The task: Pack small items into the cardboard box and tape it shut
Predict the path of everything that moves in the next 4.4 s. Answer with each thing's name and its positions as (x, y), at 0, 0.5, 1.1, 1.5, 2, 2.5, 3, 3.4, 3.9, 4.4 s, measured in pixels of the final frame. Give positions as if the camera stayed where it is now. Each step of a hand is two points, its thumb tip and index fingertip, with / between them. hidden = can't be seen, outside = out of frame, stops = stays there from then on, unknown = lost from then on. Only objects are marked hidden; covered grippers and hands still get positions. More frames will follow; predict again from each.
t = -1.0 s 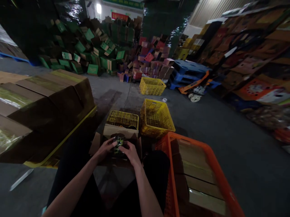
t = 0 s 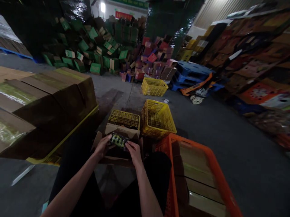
clear plastic packet of green items: (118, 141) (118, 141) (121, 141) (120, 142) (121, 144) (122, 144) (124, 143) (122, 142) (122, 145) hidden
left hand: (112, 136)/(113, 134) (112, 136)/(112, 138) (115, 137)/(115, 132) (112, 134)/(118, 137) (117, 139)/(118, 140) (115, 136)/(118, 138) (119, 143)/(120, 138) (118, 140)/(120, 139) (112, 139)/(113, 139) (111, 150)/(112, 153)
right hand: (126, 143)/(124, 142) (127, 142)/(126, 141) (130, 142)/(130, 135) (127, 142)/(126, 139) (129, 141)/(127, 141) (130, 141)/(127, 141) (135, 139)/(129, 140) (128, 144)/(128, 136) (129, 141)/(128, 141) (122, 149)/(121, 148)

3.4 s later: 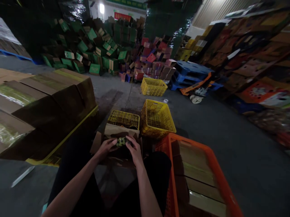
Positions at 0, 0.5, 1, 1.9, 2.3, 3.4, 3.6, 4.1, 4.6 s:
left hand: (117, 140)/(119, 139) (111, 140)/(112, 139) (111, 150)/(112, 153) (114, 137)/(114, 139) (115, 139)/(117, 141) (112, 136)/(111, 139) (112, 136)/(112, 137) (116, 140)/(116, 138) (113, 136)/(115, 135)
right hand: (127, 143)/(127, 136) (128, 141)/(128, 140) (122, 149)/(120, 148) (124, 140)/(119, 140) (118, 145)/(119, 140) (124, 142)/(121, 139) (125, 141)/(122, 139) (127, 141)/(124, 139) (123, 144)/(124, 139)

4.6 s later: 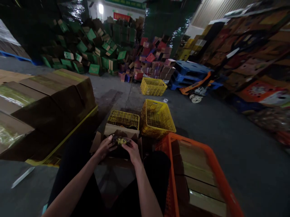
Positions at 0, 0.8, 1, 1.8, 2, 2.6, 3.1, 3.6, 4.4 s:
left hand: (113, 136)/(115, 135) (117, 141)/(118, 137) (117, 142)/(119, 139) (118, 144)/(121, 140) (120, 146)/(122, 141) (120, 147)/(122, 142) (116, 144)/(119, 142) (116, 141)/(119, 138) (118, 142)/(118, 141)
right hand: (123, 144)/(124, 138) (123, 142)/(122, 140) (123, 143)/(121, 142) (123, 143)/(123, 141) (124, 142)/(124, 141) (129, 141)/(129, 141) (125, 144)/(125, 137) (129, 140)/(129, 140) (124, 144)/(125, 136)

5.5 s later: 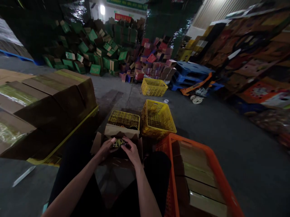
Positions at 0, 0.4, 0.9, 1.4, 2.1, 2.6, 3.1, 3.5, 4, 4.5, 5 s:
left hand: (115, 138)/(118, 139) (120, 148)/(122, 139) (117, 141)/(119, 143) (118, 142)/(120, 141) (118, 142)/(119, 142) (115, 138)/(117, 141) (112, 137)/(114, 139) (112, 137)/(114, 140) (113, 137)/(115, 141) (114, 140)/(115, 140) (115, 139)/(114, 139)
right hand: (122, 146)/(122, 138) (127, 141)/(127, 142) (125, 142)/(124, 141) (126, 142)/(126, 143) (126, 142)/(125, 138) (127, 140)/(124, 140) (124, 142)/(121, 142) (126, 142)/(126, 139) (129, 140)/(129, 141) (131, 139)/(130, 139) (126, 142)/(124, 144)

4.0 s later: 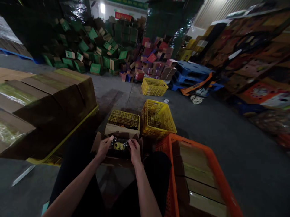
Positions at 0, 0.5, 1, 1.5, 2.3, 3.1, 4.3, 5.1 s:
left hand: (114, 137)/(115, 141) (115, 140)/(115, 140) (115, 139)/(114, 139) (120, 145)/(121, 137) (116, 139)/(117, 140) (115, 139)/(114, 141) (118, 141)/(119, 139) (116, 140)/(115, 141)

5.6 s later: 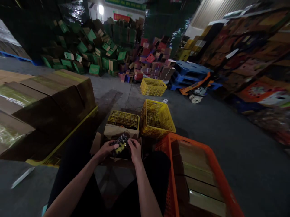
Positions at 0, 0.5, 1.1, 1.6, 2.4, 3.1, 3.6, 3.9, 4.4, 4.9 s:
left hand: (119, 145)/(120, 143) (118, 143)/(119, 141) (122, 152)/(122, 139) (118, 143)/(122, 139) (118, 143)/(120, 142) (115, 139)/(118, 141) (118, 143)/(119, 142) (116, 140)/(117, 142) (121, 148)/(119, 136) (118, 143)/(119, 138)

